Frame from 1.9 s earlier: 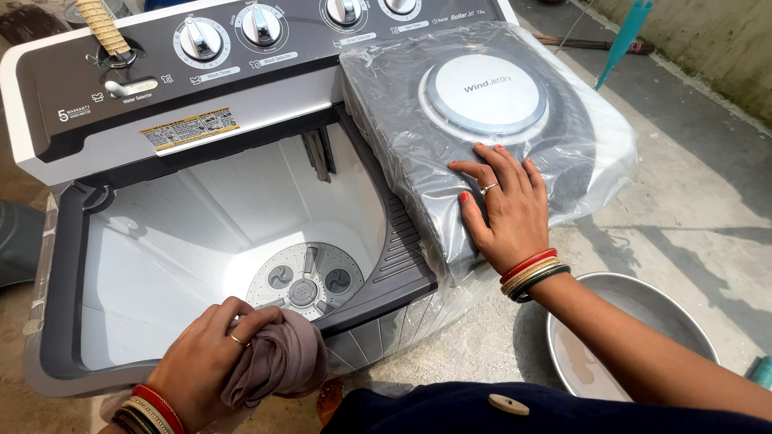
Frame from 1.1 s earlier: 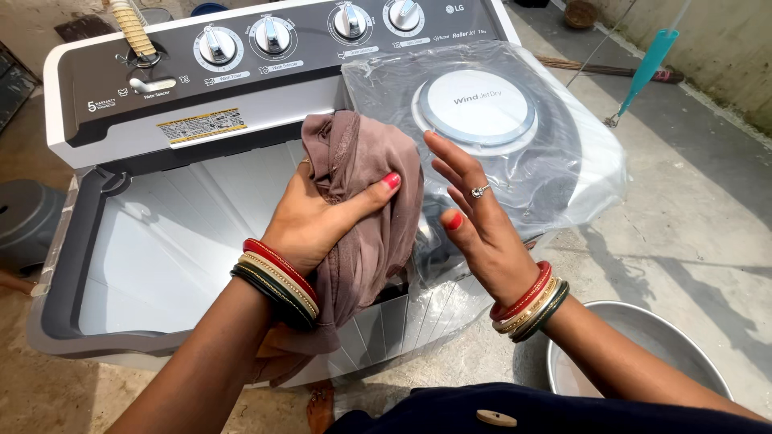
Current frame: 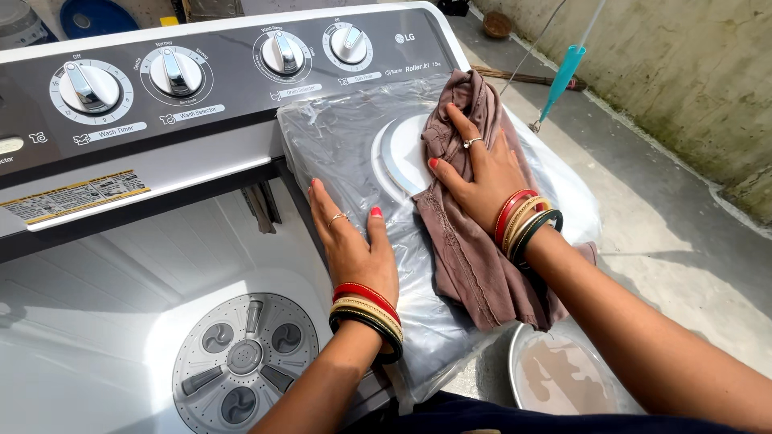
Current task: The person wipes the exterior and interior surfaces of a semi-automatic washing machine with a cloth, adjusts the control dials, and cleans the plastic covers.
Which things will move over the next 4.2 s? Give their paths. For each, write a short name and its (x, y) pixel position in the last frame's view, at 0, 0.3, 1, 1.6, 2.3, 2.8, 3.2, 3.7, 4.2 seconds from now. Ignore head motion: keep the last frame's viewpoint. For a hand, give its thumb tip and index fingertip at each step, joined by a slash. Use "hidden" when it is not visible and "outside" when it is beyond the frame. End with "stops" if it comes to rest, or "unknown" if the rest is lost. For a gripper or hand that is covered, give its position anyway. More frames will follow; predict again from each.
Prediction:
mauve-brown cleaning cloth: (480, 205) (460, 182) (465, 207) (578, 215) (466, 175) (600, 260) (709, 100) (506, 159) (441, 36)
left hand: (375, 208)/(310, 178) (368, 207)/(307, 176) (294, 202)/(289, 196) (391, 202)/(324, 200) (346, 171)/(312, 192) (364, 224)/(324, 226) (404, 183)/(350, 163) (435, 157)/(382, 127) (448, 166)/(393, 138)
right hand: (434, 167)/(450, 102) (423, 139)/(432, 86) (424, 213)/(380, 163) (580, 194)/(551, 162) (420, 196)/(385, 163) (603, 303)/(599, 297) (714, 66)/(736, 10) (471, 161)/(458, 108) (429, 9)/outside

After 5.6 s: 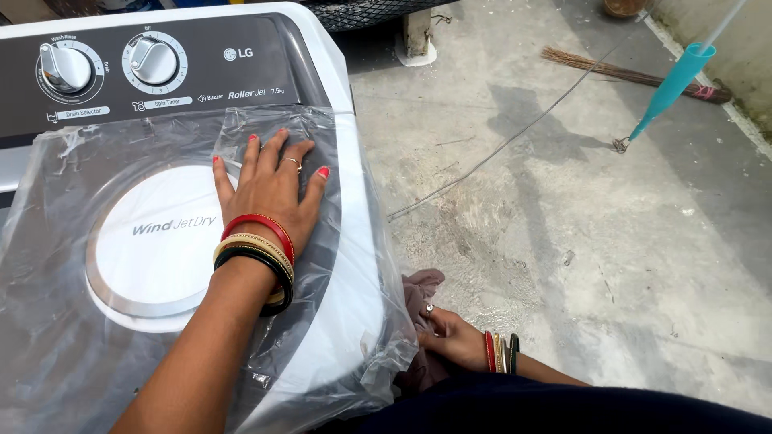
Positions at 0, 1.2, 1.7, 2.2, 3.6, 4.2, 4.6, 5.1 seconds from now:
mauve-brown cleaning cloth: (419, 325) (352, 223) (321, 213) (362, 196) (42, 135) (15, 358) (138, 334) (91, 119)
left hand: (321, 176)/(308, 144) (167, 180)/(157, 201) (244, 397)/(235, 370) (328, 376)/(293, 373) outside outside outside outside
right hand: (415, 334)/(403, 311) (340, 212)/(317, 187) (307, 189)/(279, 194) (313, 189)/(296, 156) (26, 198)/outside (99, 394)/(6, 408) (198, 327)/(174, 320) (7, 126)/outside

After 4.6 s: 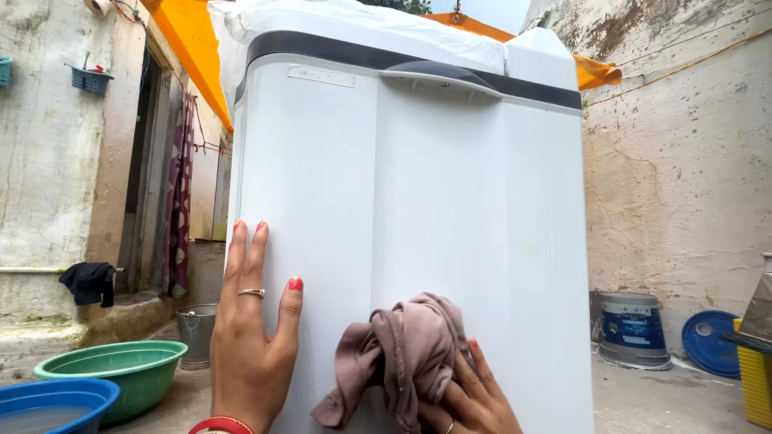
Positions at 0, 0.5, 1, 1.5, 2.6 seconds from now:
mauve-brown cleaning cloth: (401, 358) (507, 215) (302, 177) (554, 228) (556, 299)
left hand: (293, 282)/(258, 227) (303, 308)/(251, 252) (275, 307)/(241, 251) (260, 312)/(219, 260) (247, 323)/(196, 276)
right hand: (421, 418)/(421, 373) (476, 194)/(507, 157) (294, 164)/(246, 98) (555, 178)/(559, 137) (535, 256)/(553, 219)

